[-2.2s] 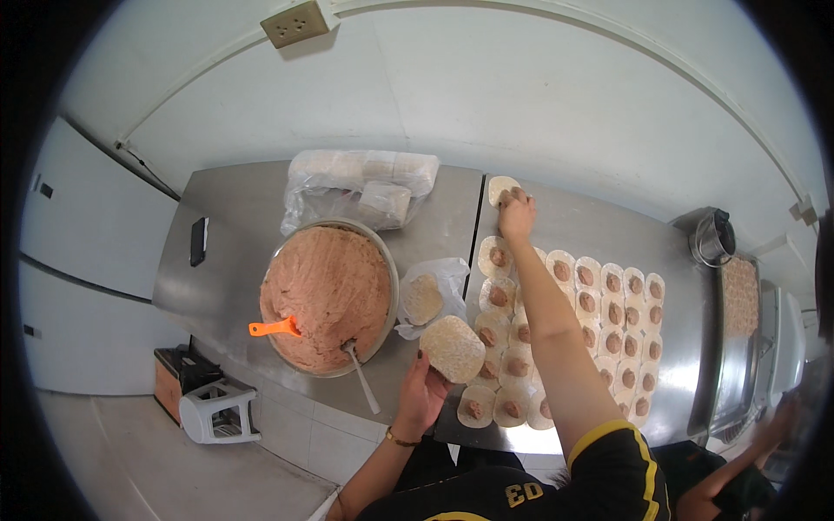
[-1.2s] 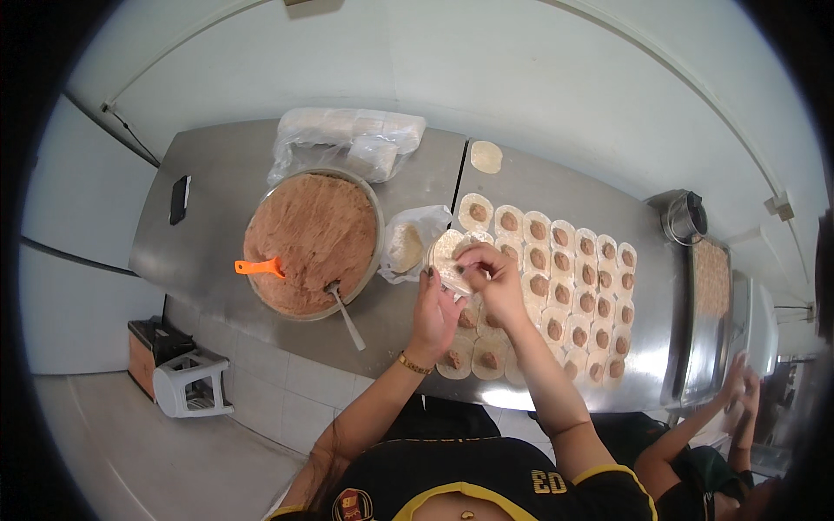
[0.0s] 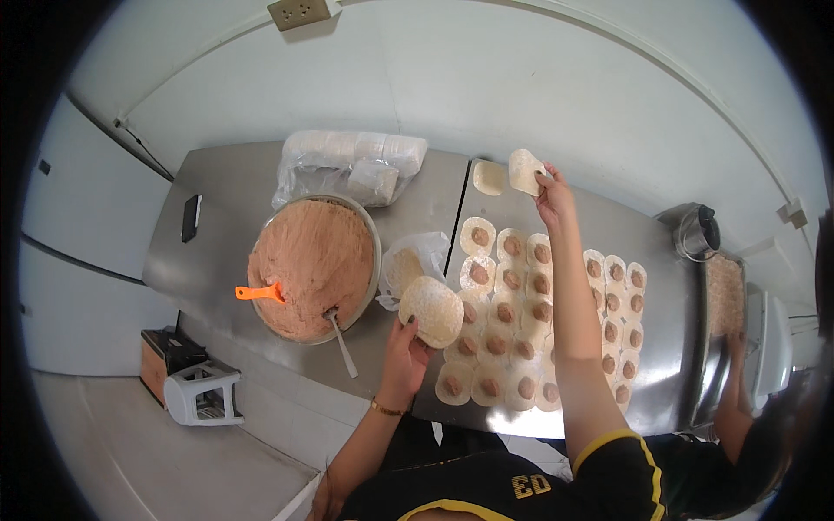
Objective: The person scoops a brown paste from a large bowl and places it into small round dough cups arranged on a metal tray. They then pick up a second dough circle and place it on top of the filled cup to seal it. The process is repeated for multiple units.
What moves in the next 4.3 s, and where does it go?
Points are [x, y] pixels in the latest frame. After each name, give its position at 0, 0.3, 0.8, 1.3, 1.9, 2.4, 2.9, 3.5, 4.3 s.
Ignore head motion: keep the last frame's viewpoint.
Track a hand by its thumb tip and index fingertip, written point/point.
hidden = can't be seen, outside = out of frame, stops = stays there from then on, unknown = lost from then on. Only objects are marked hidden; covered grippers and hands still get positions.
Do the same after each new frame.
stack of round dough wrappers: [430, 311] [429, 328] [429, 331] [426, 294] [445, 294] [459, 290] [465, 297] [465, 295] [447, 311]
round dough wrapper: [525, 172] [516, 186] stops
left hand: [413, 319]/[417, 301] [411, 332]/[417, 315] [407, 336]/[417, 317] [403, 303]/[431, 286] [423, 300]/[452, 284] [442, 299]/[461, 284] [447, 302]/[468, 286] [461, 307]/[468, 287] [432, 322]/[436, 299]
right hand: [535, 175]/[539, 166] [528, 199]/[527, 183] [533, 195]/[532, 182] [435, 313]/[436, 292] [458, 309]/[451, 300] [466, 308]/[466, 302] [472, 310]/[467, 303] [478, 309]/[473, 302] [569, 186]/[570, 185]

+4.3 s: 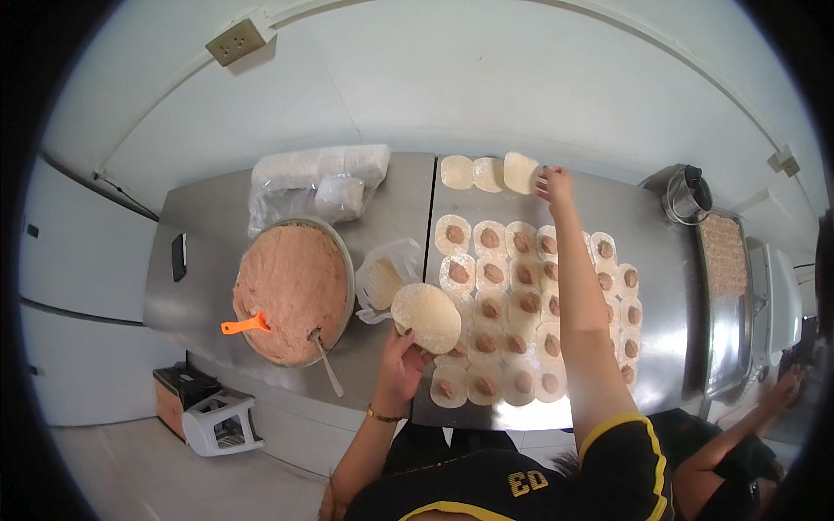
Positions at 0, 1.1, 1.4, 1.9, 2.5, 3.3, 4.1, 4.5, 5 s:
stack of round dough wrappers: [426, 318] [423, 314] [420, 292] [439, 313] [432, 324] [414, 307] [407, 316] [405, 318] [399, 308]
round dough wrapper: hidden hidden [432, 292] [539, 197] [546, 180] stops
left hand: [411, 332]/[414, 307] [397, 320]/[416, 301] [408, 311]/[427, 293] [410, 317]/[430, 302] [405, 330]/[424, 314] [392, 317]/[417, 298] [386, 332]/[407, 311] [390, 335]/[405, 311] [396, 328]/[400, 302]
right hand: [542, 167]/[543, 165] [432, 306]/[429, 289] [430, 320]/[426, 305] [558, 190]/[551, 180] [552, 194]/[547, 183] [425, 323]/[422, 298] [410, 338]/[407, 328] stops

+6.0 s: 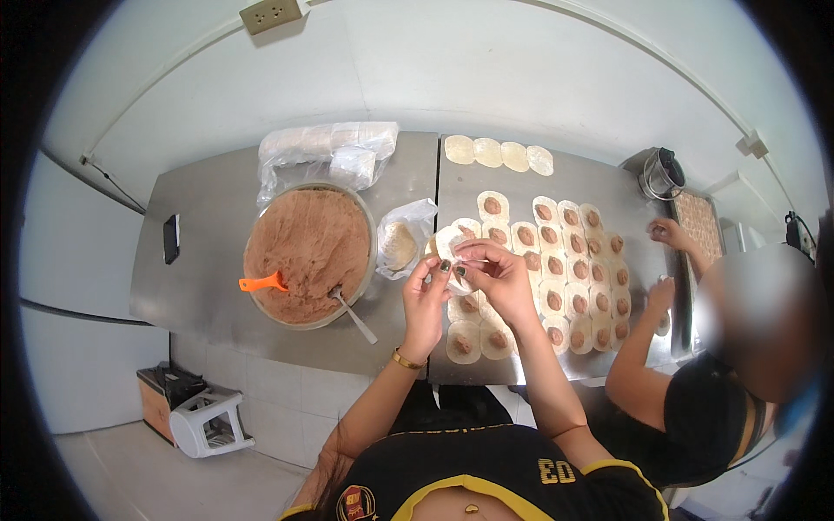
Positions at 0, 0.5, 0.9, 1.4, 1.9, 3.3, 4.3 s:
stack of round dough wrappers: [452, 257] [450, 261] [451, 274] [458, 276] [463, 280] [469, 278] [464, 268]
round dough wrapper: hidden hidden [470, 263] [468, 275] [488, 269] [556, 166] [564, 165]
left hand: [444, 267]/[447, 256] [436, 267]/[445, 261] [444, 276]/[451, 271] [458, 283]/[458, 278] [455, 279]/[462, 273] [456, 287]/[436, 256] [444, 284]/[448, 270]
right hand: [464, 270]/[458, 257] [466, 278]/[463, 268] [487, 268]/[480, 258] [475, 295]/[463, 276] [502, 270]/[498, 255] [563, 178]/[564, 170] [470, 286]/[472, 272]

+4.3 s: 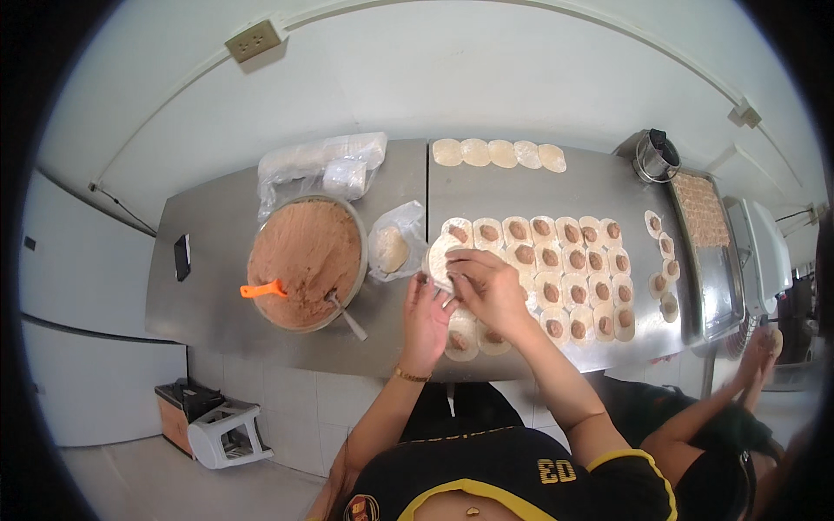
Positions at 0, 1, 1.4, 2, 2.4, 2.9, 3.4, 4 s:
stack of round dough wrappers: [446, 264] [475, 280] [468, 272] [474, 262] [457, 262] [448, 268] [467, 271] [480, 254]
round dough wrapper: hidden [515, 258] [583, 160] [566, 167] [573, 162] stops
round dough wrapper: hidden hidden hidden hidden hidden hidden [486, 264] [594, 162]
left hand: [428, 281]/[432, 268] [448, 284]/[454, 276] [440, 258]/[463, 246] [437, 249]/[473, 234] [428, 250]/[449, 234] [433, 262]/[445, 239] [446, 255]/[470, 238] [452, 240]/[477, 227]
right hand: [452, 282]/[453, 267] [538, 244]/[528, 235] [595, 154]/[590, 149] [573, 177]/[570, 163] [515, 199]/[514, 184] [459, 276]/[457, 266] [501, 252]/[493, 244] [607, 162]/[608, 153]

